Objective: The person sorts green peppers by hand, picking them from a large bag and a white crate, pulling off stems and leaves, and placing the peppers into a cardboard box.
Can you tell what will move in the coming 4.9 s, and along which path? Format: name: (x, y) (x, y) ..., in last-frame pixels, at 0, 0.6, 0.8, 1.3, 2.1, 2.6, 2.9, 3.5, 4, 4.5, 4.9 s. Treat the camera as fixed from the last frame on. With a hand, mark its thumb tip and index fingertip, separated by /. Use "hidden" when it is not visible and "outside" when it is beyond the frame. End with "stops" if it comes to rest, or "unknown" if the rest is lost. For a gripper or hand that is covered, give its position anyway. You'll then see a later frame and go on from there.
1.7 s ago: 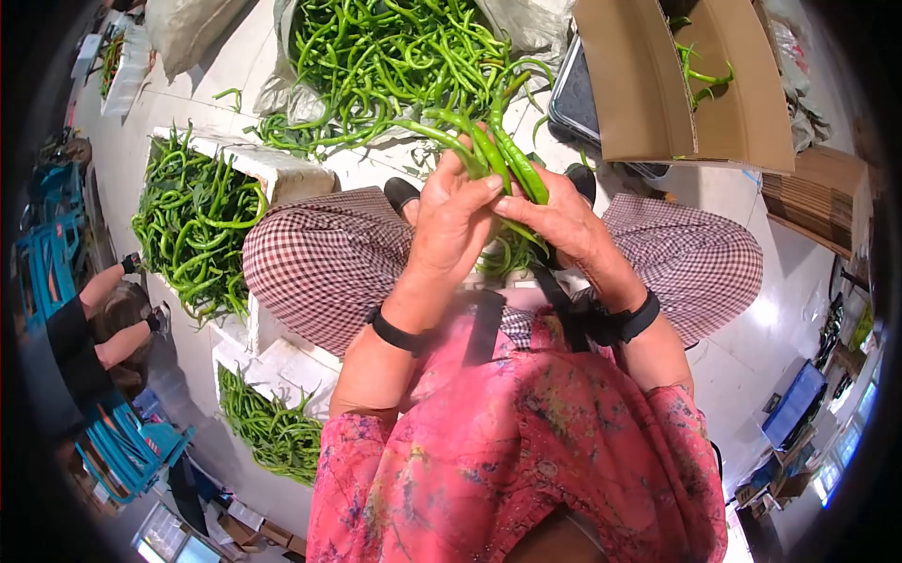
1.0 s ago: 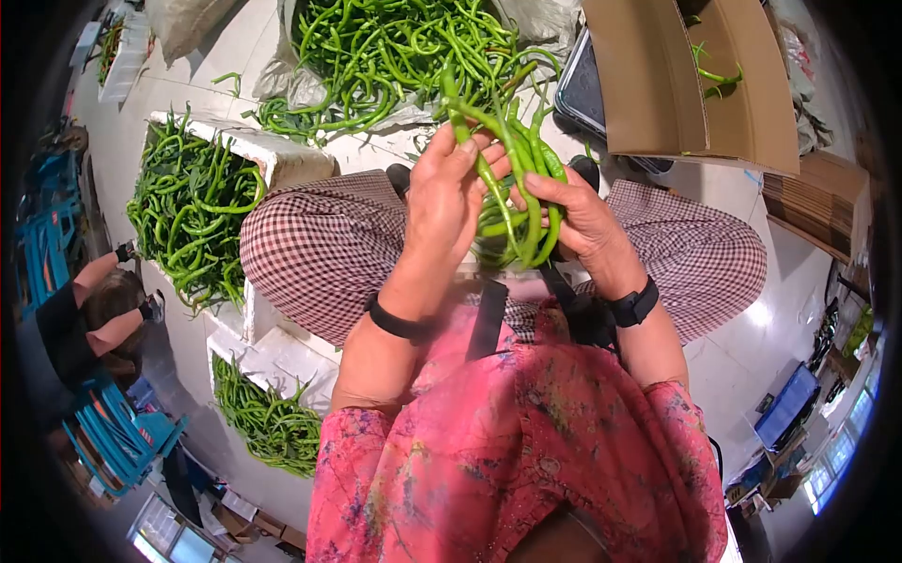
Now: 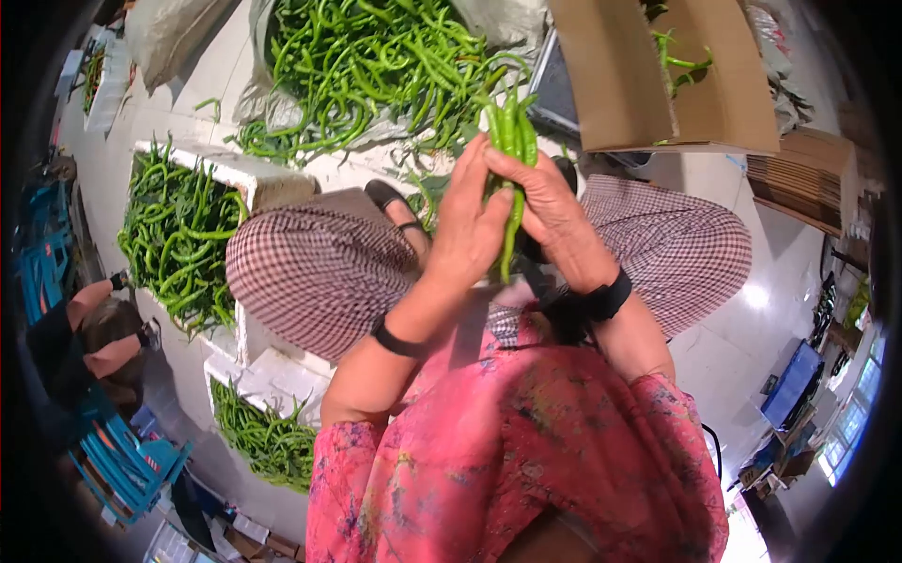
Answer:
bunch of long green peppers: (513, 152) (636, 147) (634, 145) (556, 155) (603, 159) (712, 123) (819, 86) (658, 9) hidden hidden hidden
single curved green pepper: hidden (559, 195) (555, 186) (497, 194) (102, 229) hidden hidden hidden hidden hidden hidden
left hand: (502, 186)/(494, 142) (457, 171)/(480, 160) (525, 212)/(521, 178) (487, 197)/(481, 179) (87, 280)/(86, 266) (247, 257)/(245, 244) (291, 269)/(296, 262) (323, 250)/(327, 247) (342, 185)/(346, 182) (400, 88)/(400, 84) (436, 69)/(422, 78)
right hand: (494, 155)/(484, 135) (678, 123)/(614, 74) (680, 121)/(616, 69) (572, 177)/(514, 114) (618, 152)/(542, 113) (748, 112)/(658, 53) (834, 92)/(774, 27) outside/(680, 14) (554, 128)/(536, 126) (463, 74)/(469, 69) (439, 78)/(449, 69)

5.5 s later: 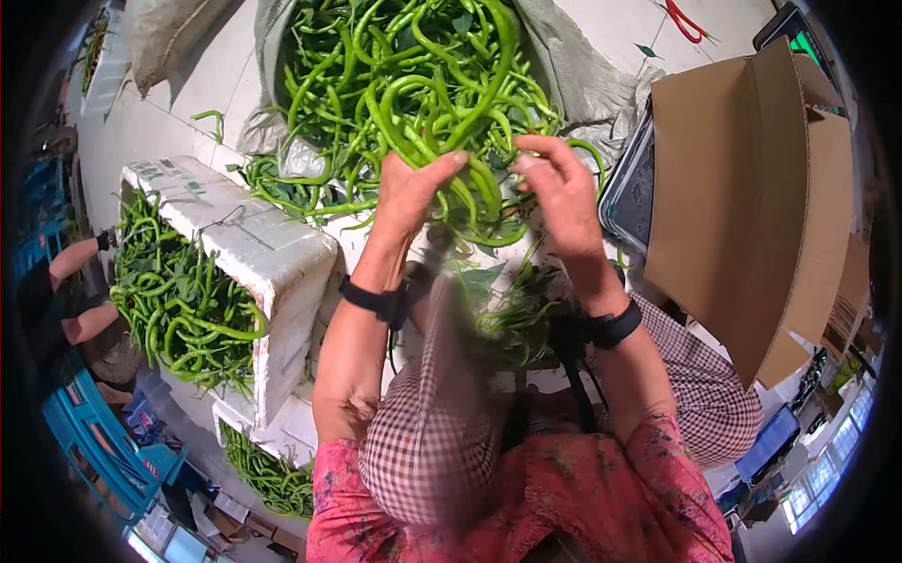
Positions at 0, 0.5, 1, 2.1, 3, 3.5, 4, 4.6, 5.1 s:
bunch of curly green peppers: (437, 141) (383, 184) (397, 269) (563, 516) (467, 552) (531, 549) (554, 459) (480, 476) (506, 473)
pair of long green peppers: hidden hidden hidden hidden hidden hidden (669, 420) (728, 459) (731, 463)
left hand: (461, 155)/(456, 138) (402, 194)/(407, 157) (450, 357)/(443, 253) (581, 539)/(592, 466) outside/(446, 547) outside/(565, 523) (573, 487)/(579, 425) (494, 503)/(512, 436) (522, 501)/(529, 437)
right hand: (523, 161)/(517, 145) (525, 212)/(511, 198) (532, 297)/(530, 271) (647, 490)/(622, 468) (593, 436)/(585, 419) (624, 540)/(596, 498) (648, 430)/(622, 409) (783, 427)/(764, 451) (769, 428)/(746, 458)

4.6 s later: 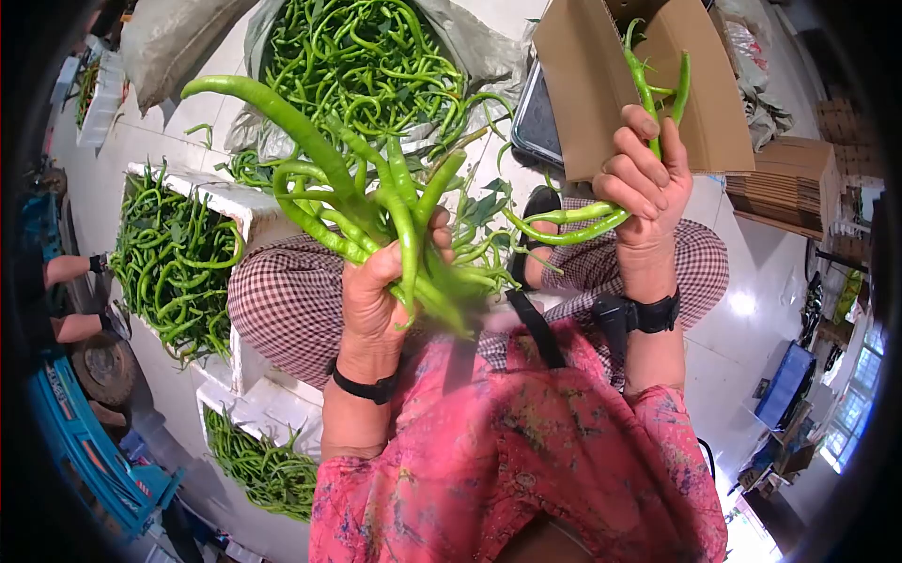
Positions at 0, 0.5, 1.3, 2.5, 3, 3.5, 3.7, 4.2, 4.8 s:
bunch of curly green peppers: (383, 225) (404, 214) (399, 213) (393, 209) (400, 211) (374, 212) (389, 220) (401, 211) (412, 207)
small thin green pepper: hidden hidden hidden hidden hidden (530, 224) (534, 296) hidden hidden
left hand: (398, 250)/(409, 194) (424, 243)/(424, 193) (416, 231)/(421, 195) (398, 220)/(411, 189) (417, 223)/(433, 189) (373, 207)/(389, 168) (389, 213)/(407, 170) (406, 206)/(425, 178) (416, 211)/(435, 185)
right hand: (671, 119)/(661, 134) (664, 134)/(642, 143) (643, 152)/(583, 128) (541, 252)/(535, 246) (472, 200)/(464, 178) (544, 196)/(534, 195) (517, 253)/(517, 255) (455, 221)/(454, 209) (478, 250)/(478, 254)

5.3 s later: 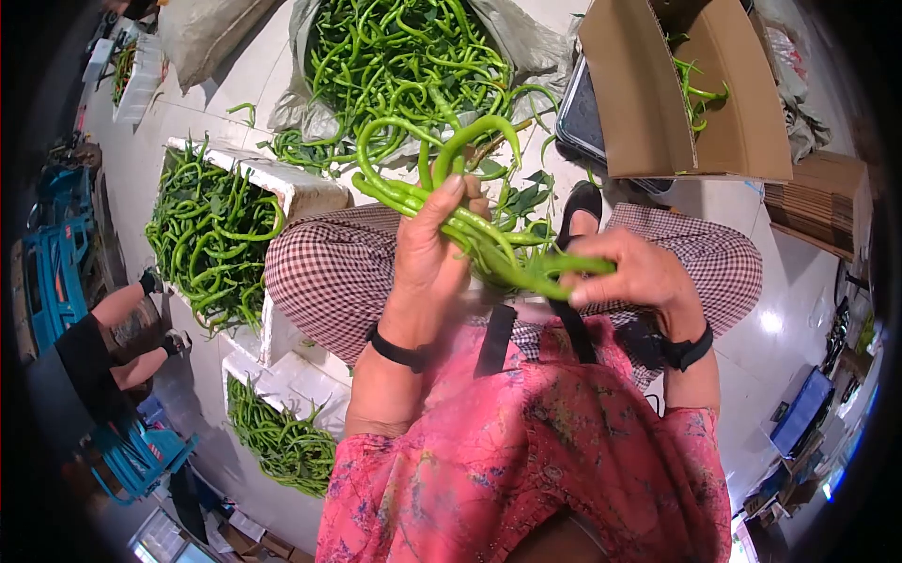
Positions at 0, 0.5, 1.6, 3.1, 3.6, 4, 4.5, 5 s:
bunch of curly green peppers: (440, 194) (428, 189) (481, 187) (496, 180) (525, 183) (557, 193) (567, 190) (577, 182)
left hand: (446, 184)/(465, 155) (453, 185)/(454, 159) (500, 188)/(497, 164) (507, 196)/(495, 165) (509, 206)/(495, 157) (513, 192)/(520, 168) (486, 176)/(495, 160) (499, 154)/(512, 143)
right hand: (576, 288)/(569, 272) (620, 220)/(608, 216) (504, 163)/(488, 166) (523, 179)/(513, 170) (518, 197)/(523, 166) (572, 165)/(549, 153) (568, 172)/(548, 157) (580, 173)/(564, 150)

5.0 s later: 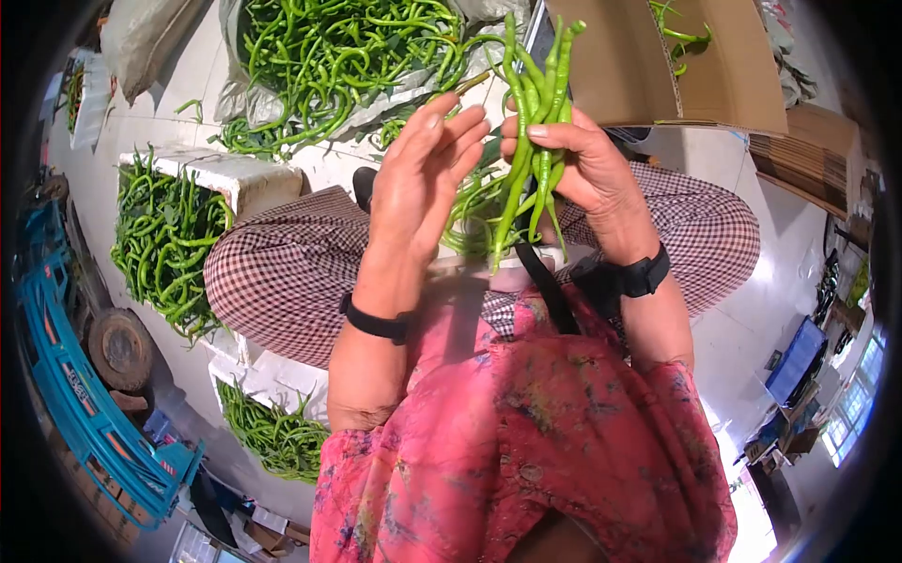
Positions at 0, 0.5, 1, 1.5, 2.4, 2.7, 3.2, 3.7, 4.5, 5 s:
bunch of curly green peppers: (536, 141) (512, 129) (505, 140) (508, 152) (529, 175) (525, 173) (670, 131) hidden (665, 42) hidden
left hand: (435, 118)/(453, 102) (497, 146)/(474, 121) (479, 140)/(470, 111) (495, 157)/(482, 132) (478, 133)/(484, 115) (478, 130)/(479, 110) (436, 147)/(448, 125) (409, 179)/(430, 149) (271, 149)/(274, 140) (385, 161)/(385, 158)
right hand: (538, 130)/(517, 103) (497, 149)/(497, 105) (500, 170)/(486, 118) (495, 170)/(481, 133) (537, 175)/(501, 141) (530, 164)/(504, 137) (702, 109)/(635, 58) unknown

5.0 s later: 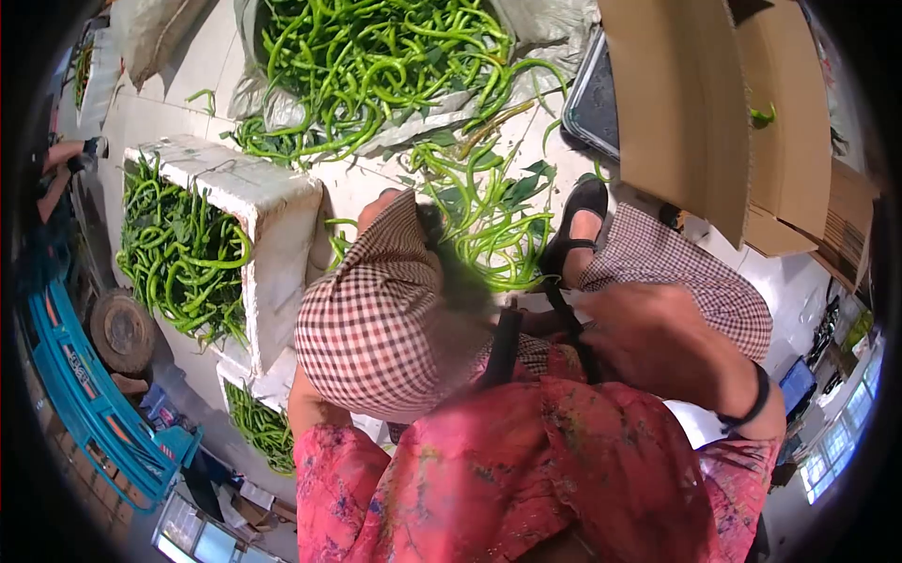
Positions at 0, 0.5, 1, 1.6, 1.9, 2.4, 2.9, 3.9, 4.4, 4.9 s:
pile of pepper leaves and scraps: (486, 218) (487, 211) (481, 220) (456, 193) stops
handful of green peppers: hidden hidden hidden hidden hidden hidden (389, 87) (395, 94) (407, 100) (403, 95)
left hand: (421, 206)/(419, 198) (470, 183)/(464, 173) (361, 102)/(348, 92) (377, 85)/(348, 47) (378, 89)/(351, 51) (360, 106)/(329, 73) (361, 85)/(347, 69) (352, 121)/(345, 110) (401, 100)/(391, 93) (425, 108)/(414, 95)
right hand: (601, 342)/(595, 312) (501, 142)/(499, 127) (509, 181)/(503, 175) (461, 34)/(483, 18) (464, 24)/(478, 14) (455, 32)/(463, 27) (418, 110)/(418, 86) (456, 75)/(468, 62) (432, 95)/(430, 93) (418, 93)/(405, 97)

